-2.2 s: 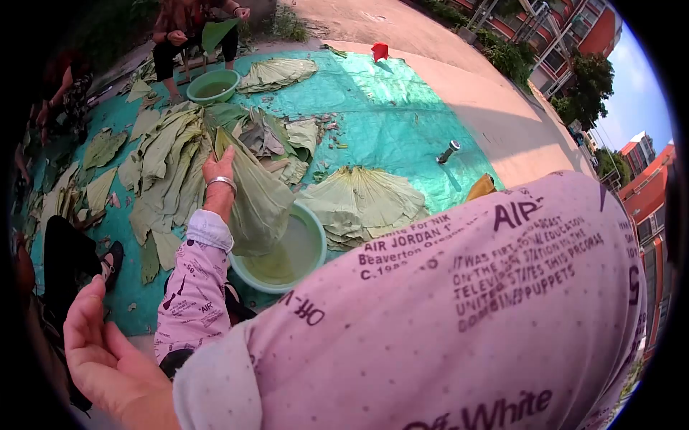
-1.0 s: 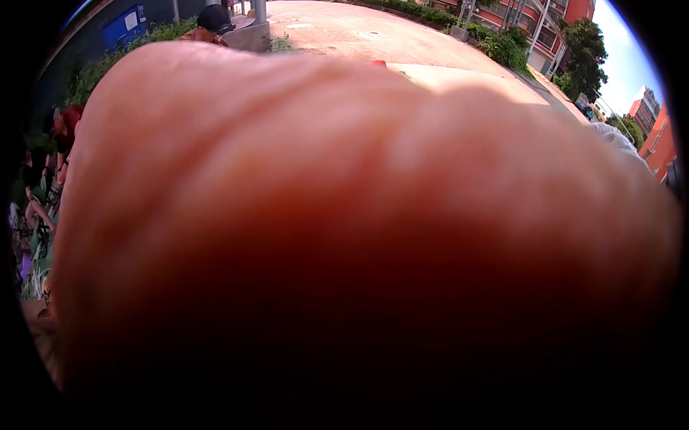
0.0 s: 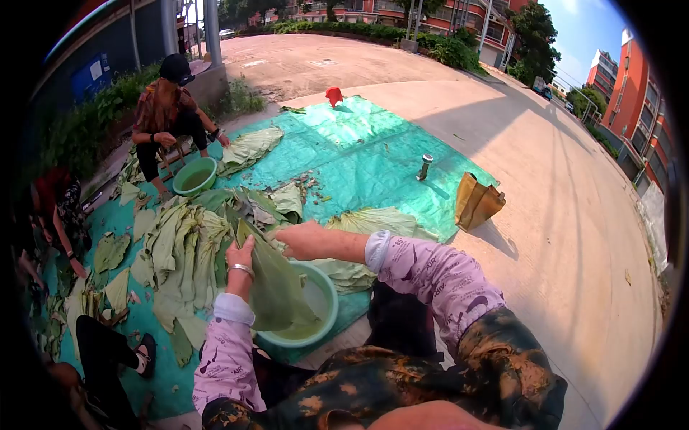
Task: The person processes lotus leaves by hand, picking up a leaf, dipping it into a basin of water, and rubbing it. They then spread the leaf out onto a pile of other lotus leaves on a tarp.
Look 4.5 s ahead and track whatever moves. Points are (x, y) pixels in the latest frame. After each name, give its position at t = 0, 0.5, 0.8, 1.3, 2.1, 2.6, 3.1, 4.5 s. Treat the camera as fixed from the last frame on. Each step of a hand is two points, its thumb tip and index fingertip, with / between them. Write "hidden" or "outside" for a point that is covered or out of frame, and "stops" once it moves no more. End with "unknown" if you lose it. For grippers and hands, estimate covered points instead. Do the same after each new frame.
large smooth green lotus leaf: (276, 288) (294, 292) (295, 289) (299, 291) (281, 280) (270, 282) (265, 263) (280, 290)
wrinkled dark lotus leaf with yellowish underside: hidden hidden hidden hidden (251, 234) (230, 245) (197, 260) (202, 258)
left hand: (251, 236)/(249, 234) (280, 245)/(278, 241) (281, 246)/(277, 242) (284, 254)/(281, 249) (270, 248)/(267, 243) (232, 238)/(230, 242) (173, 250)/(168, 249) (173, 246)/(171, 246)
right hand: (289, 254)/(283, 241) (289, 250)/(294, 241) (287, 246)/(292, 240) (283, 238)/(289, 230) (259, 243)/(259, 234) (260, 231)/(261, 228) (283, 206)/(285, 202) (281, 264)/(281, 263)

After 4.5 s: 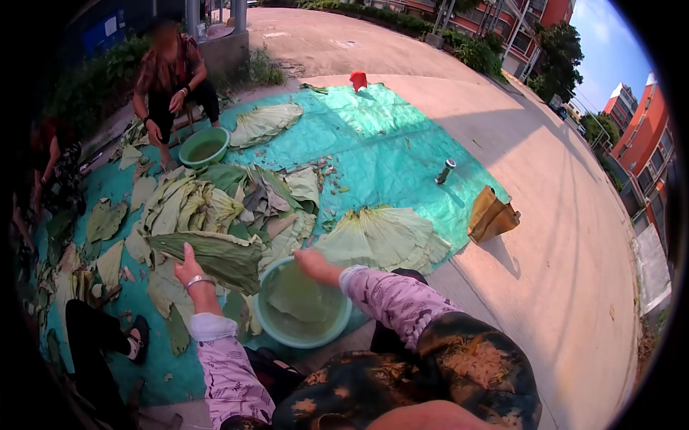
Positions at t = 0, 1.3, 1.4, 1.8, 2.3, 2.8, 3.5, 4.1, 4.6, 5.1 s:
large smooth green lotus leaf: (298, 292) (311, 290) (316, 288) (327, 295) (322, 284) (272, 283) (276, 289) (277, 281) stops
wrinkled dark lotus leaf with yellowish underside: (219, 258) (273, 290) (283, 300) (297, 292) (302, 291) (306, 304) (309, 316) (302, 300) stops
left hand: (184, 243)/(181, 240) (281, 275)/(282, 260) (293, 283)/(296, 265) (301, 278)/(302, 274) (290, 270)/(285, 261) (262, 255)/(265, 248) (265, 254)/(270, 250) stops
right hand: (302, 265)/(302, 263) (306, 257)/(301, 255) (307, 260)/(299, 257) (305, 254)/(293, 248) (298, 262)/(295, 257) (303, 285)/(304, 285) (304, 296)/(306, 296) (300, 277)/(300, 275) (303, 277)/(304, 276) (306, 281)/(306, 280)

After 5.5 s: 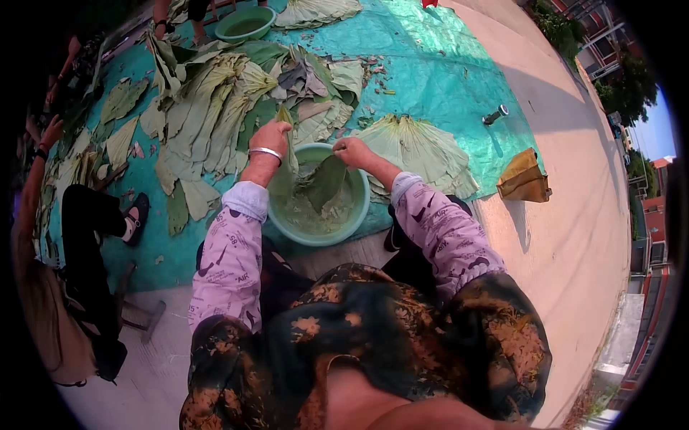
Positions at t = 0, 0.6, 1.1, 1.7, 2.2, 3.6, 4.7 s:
large smooth green lotus leaf: (283, 167) (285, 177) (288, 173) (283, 178) (284, 178) (359, 176) (430, 155)
wrinkled dark lotus leaf with yellowish underside: (324, 183) (329, 177) (318, 183) (318, 206) (320, 193) (304, 224) (304, 224)
left hand: (282, 132)/(290, 127) (285, 138)/(289, 135) (287, 134)/(291, 132) (285, 131)/(289, 127) (288, 133)/(292, 129) (363, 145)/(373, 136) (429, 128)/(436, 121)
right hand: (337, 153)/(335, 151) (356, 143)/(354, 141) (335, 171)/(332, 161) (342, 225)/(336, 225) (345, 224)/(336, 222) (419, 165)/(415, 159) (452, 168)/(464, 154)

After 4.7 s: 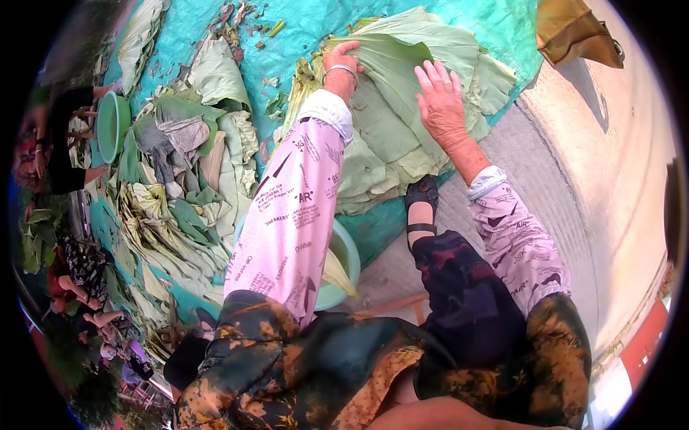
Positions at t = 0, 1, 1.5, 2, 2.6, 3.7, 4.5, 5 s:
large smooth green lotus leaf: (393, 75) (407, 79) (382, 93) (369, 145) stops
small lotus leaf with brown torn patch: hidden hidden hidden (247, 292) (247, 292) (225, 308) (283, 348) (310, 300)
left hand: (357, 60)/(358, 44) (379, 74)/(370, 50) (331, 71)/(328, 56) (214, 307)/(203, 298) (279, 339)/(283, 337) (224, 317)/(223, 311) (259, 367)/(254, 347) (288, 312)/(282, 303)
right hand: (419, 96)/(419, 69) (427, 54)/(432, 33) (415, 67)/(422, 46) (359, 164)/(342, 147) (350, 210)/(336, 192) (333, 309)/(320, 294) (266, 359)/(246, 332) (311, 279)/(308, 271)

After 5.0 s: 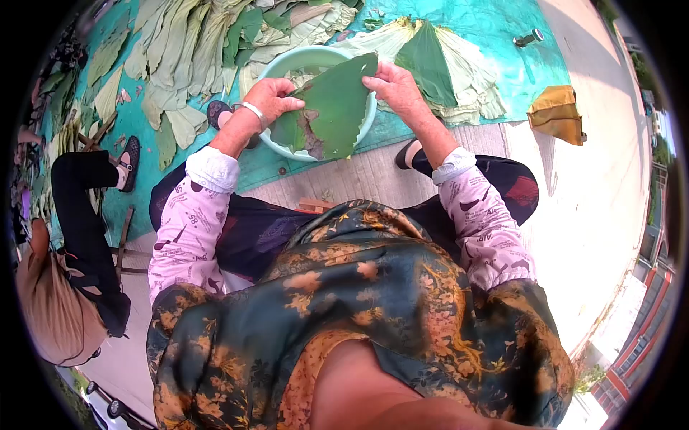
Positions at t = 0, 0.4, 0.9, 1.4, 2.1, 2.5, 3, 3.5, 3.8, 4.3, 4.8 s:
large smooth green lotus leaf: (427, 62) (427, 62) (427, 62) (427, 62) (427, 62) (427, 62) (448, 61) (466, 53) (483, 62) (474, 82) (484, 66)
small lotus leaf with brown torn patch: (328, 110) (309, 107) (276, 111) (293, 122) (301, 83) (306, 111) (312, 88) (362, 71) (376, 69) (436, 47) (435, 60)
left hand: (305, 103)/(302, 95) (262, 104)/(255, 98) (227, 78)/(223, 80) (228, 72)/(224, 75) (282, 92)/(273, 77) (301, 96)/(296, 78) (302, 78)/(299, 70) (335, 76)/(333, 68) (345, 70)/(343, 63) (408, 43)/(404, 38) (413, 58)/(409, 54)
right hand: (366, 78)/(364, 74) (347, 70)/(345, 65) (308, 134)/(294, 126) (315, 137)/(311, 129) (313, 65)/(311, 76) (327, 95)/(325, 80) (430, 92)/(433, 82) (462, 73)/(460, 71) (512, 78)/(510, 78) (513, 85)/(517, 89) (471, 60)/(471, 53)

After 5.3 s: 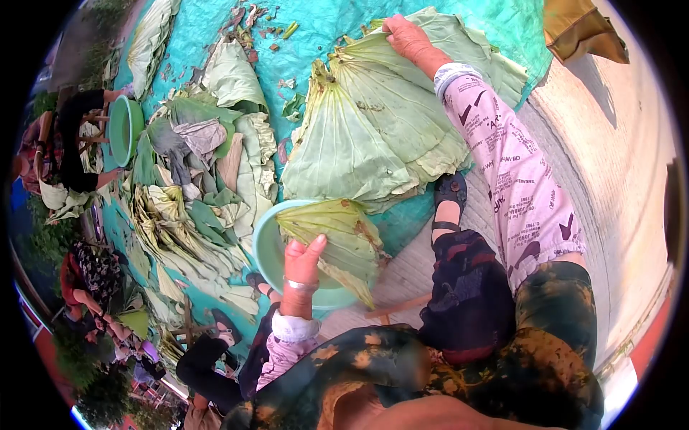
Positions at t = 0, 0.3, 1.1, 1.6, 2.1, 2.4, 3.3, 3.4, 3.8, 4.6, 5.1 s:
large smooth green lotus leaf: (415, 56) (426, 51) (439, 55) (442, 57) (445, 61) (441, 62) (415, 47) (415, 47) (431, 46) stops
small lotus leaf with brown torn patch: (336, 236) (332, 227) (398, 97) (397, 100) (397, 101) (392, 102) (405, 102) stops
left hand: (322, 239)/(320, 224) (320, 229)/(317, 212) (394, 76)/(386, 64) (391, 81)/(383, 71) (391, 82)/(383, 70) (390, 82)/(383, 71) (369, 78)/(364, 81) (358, 76)/(345, 73) (391, 86)/(380, 57) unknown
right hand: (392, 38)/(387, 29) (391, 44)/(390, 26) (458, 25)/(467, 23) (476, 36)/(481, 39) (481, 34)/(486, 28) (467, 55)/(474, 42) (423, 66)/(426, 62) (422, 66)/(425, 60) (464, 52)/(465, 46) (452, 35)/(460, 26) (462, 40)/(467, 32)

